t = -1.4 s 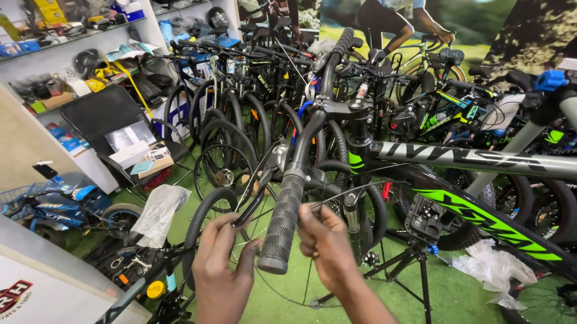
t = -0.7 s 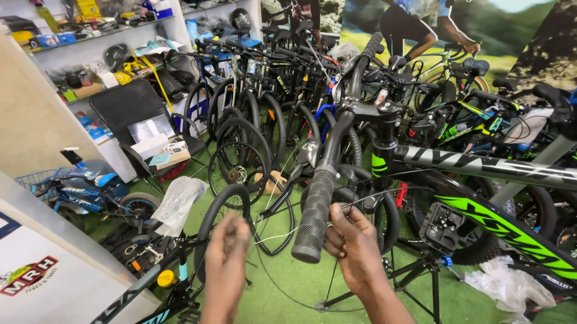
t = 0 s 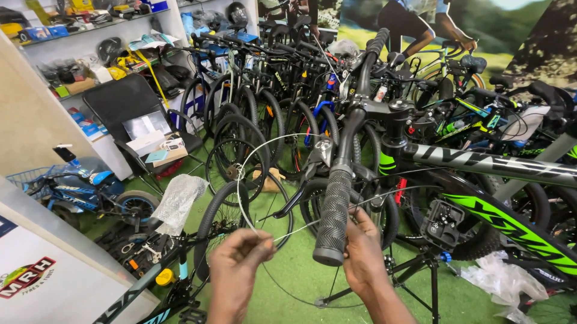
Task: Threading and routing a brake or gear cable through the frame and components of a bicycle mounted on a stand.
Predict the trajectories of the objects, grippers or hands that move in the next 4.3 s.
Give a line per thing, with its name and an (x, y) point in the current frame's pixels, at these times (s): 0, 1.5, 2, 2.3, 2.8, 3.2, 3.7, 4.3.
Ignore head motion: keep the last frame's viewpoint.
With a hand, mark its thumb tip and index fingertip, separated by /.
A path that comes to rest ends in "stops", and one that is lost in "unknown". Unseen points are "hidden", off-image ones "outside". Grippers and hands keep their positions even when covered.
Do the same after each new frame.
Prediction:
thin silver inner cable: (240, 191) (251, 181) (259, 186) (263, 172) (287, 146) (280, 140) (299, 133) (305, 136)
black cable housing: (383, 193) (385, 192) (376, 189) (372, 190) (375, 193) (288, 161) (294, 154) (301, 147)
left hand: (270, 246)/(272, 238) (287, 221)/(289, 217) (294, 221)/(297, 207) (293, 208)/(296, 203) (296, 166)/(306, 171) (284, 159)/(296, 170) (295, 154)/(305, 163) (302, 148)/(316, 146)
right hand: (340, 220)/(339, 210) (340, 216)/(344, 205) (317, 204)/(314, 205) (341, 219)/(335, 227) (302, 121)/(290, 118) (294, 141)/(286, 135) (302, 122)/(305, 124) (305, 122)/(313, 122)

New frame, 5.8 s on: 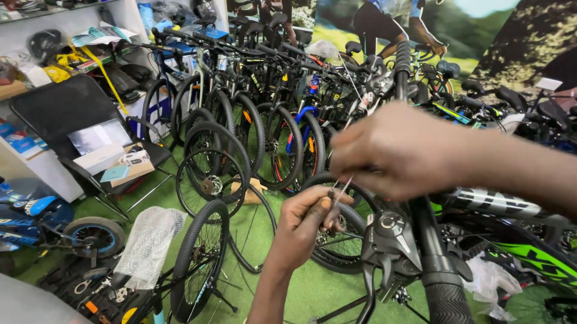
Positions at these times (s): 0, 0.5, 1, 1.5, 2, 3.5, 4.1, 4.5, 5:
thin silver inner cable: (343, 188) (346, 178) (347, 197) (342, 172) (359, 188) (372, 183) (379, 192) outside outside
black cable housing: (331, 196) (332, 199) (332, 197) (330, 193) (341, 196) (364, 207) (365, 217) (396, 218) (396, 218)
left hand: (333, 200)/(351, 199) (335, 203)/(353, 202) (334, 200)/(351, 199) (334, 194)/(341, 188) (339, 192)/(344, 188) (337, 178)/(357, 191) (366, 196)/(368, 200) (329, 212)/(327, 186) (452, 309)/(438, 295)
right hand: (348, 175)/(348, 179) (350, 168)/(344, 173) (346, 180)/(343, 183) (356, 172)/(359, 173) (373, 179)/(358, 180) (379, 190)/(381, 189) (387, 178)/(385, 187) (489, 233)/(482, 221) outside

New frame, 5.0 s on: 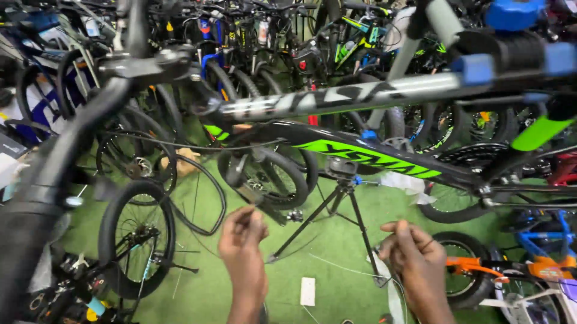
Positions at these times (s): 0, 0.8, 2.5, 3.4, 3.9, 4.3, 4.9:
thin silver inner cable: (347, 269) (370, 265) (448, 258) (450, 259) (494, 252) (491, 253) (495, 259)
black cable housing: (203, 148) (230, 149) hidden hidden hidden hidden hidden
left hand: (256, 214)/(251, 206) (268, 150)/(274, 146) (461, 203)/(467, 194) (471, 202)/(468, 193) (529, 170)/(529, 170) (526, 197)/(519, 204) (512, 186)/(512, 190)
right hand: (399, 222)/(381, 228) (435, 217)/(426, 217) (539, 200)/(516, 195) (502, 221)/(495, 220) (502, 218)/(506, 225) (493, 235)/(498, 236) (494, 214)/(504, 224)

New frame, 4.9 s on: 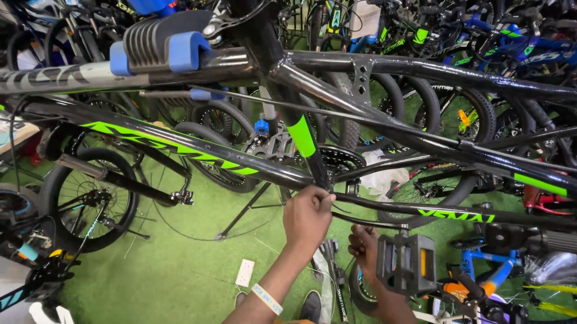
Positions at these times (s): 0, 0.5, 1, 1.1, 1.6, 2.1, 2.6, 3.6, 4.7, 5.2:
thin silver inner cable: (316, 270) (310, 271) (304, 269) (303, 269) (306, 268) (307, 271) (308, 271) stops
left hand: (333, 197)/(332, 202) (338, 193)/(347, 182) (329, 172)/(337, 178) (331, 173)/(336, 174) (331, 171)/(338, 164) (332, 166)/(339, 160) (333, 168)/(336, 165) (339, 172)/(341, 170) (319, 161)/(325, 143) (319, 142)/(339, 99)
right hand: (355, 225)/(363, 236) (358, 214)/(360, 217) (363, 217)/(361, 221) (362, 215)/(360, 219) (352, 210)/(350, 213) (340, 207)/(334, 205) (340, 205)/(338, 206) (334, 198)/(342, 193) (383, 216)/(381, 204) (351, 215)/(344, 212)

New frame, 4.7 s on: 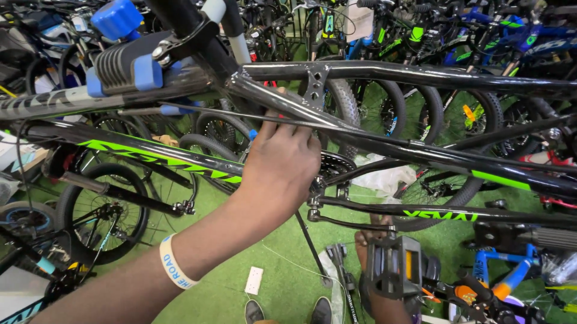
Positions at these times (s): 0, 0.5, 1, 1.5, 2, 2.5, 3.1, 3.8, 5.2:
thin silver inner cable: (302, 267) (301, 270) (305, 270) (307, 271) (301, 271) (299, 269) (300, 268) (298, 266) (289, 218)
left hand: (299, 164)/(305, 146) (293, 145)/(310, 102) (286, 201)/(307, 190) (320, 186)/(316, 191) (321, 178)/(315, 180) (313, 172)/(313, 177) (316, 168)/(316, 171) (306, 165)/(305, 170) (194, 194)/(195, 183)
right hand: (378, 216)/(377, 204) (347, 217)/(340, 214) (343, 213)/(339, 209) (339, 213)/(334, 208) (337, 205)/(342, 212) (332, 210)/(341, 211) (329, 206)/(332, 203) (345, 211)/(344, 208) (318, 204)/(317, 206)

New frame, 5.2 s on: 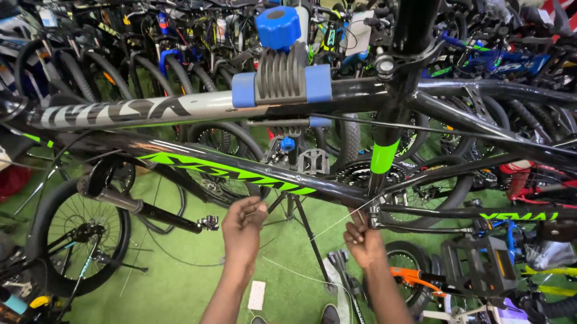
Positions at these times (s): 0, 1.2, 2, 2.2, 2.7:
thin silver inner cable: (334, 225) (353, 224) (358, 224) stops
left hand: (264, 206)/(260, 195) (370, 200)/(363, 203) (370, 193)/(357, 199) (371, 194)/(361, 196) (370, 195)/(366, 197)
right hand: (363, 209)/(363, 212) (376, 215)/(378, 208) (381, 211)/(385, 205) (381, 211)/(380, 211) (387, 199)/(388, 206)

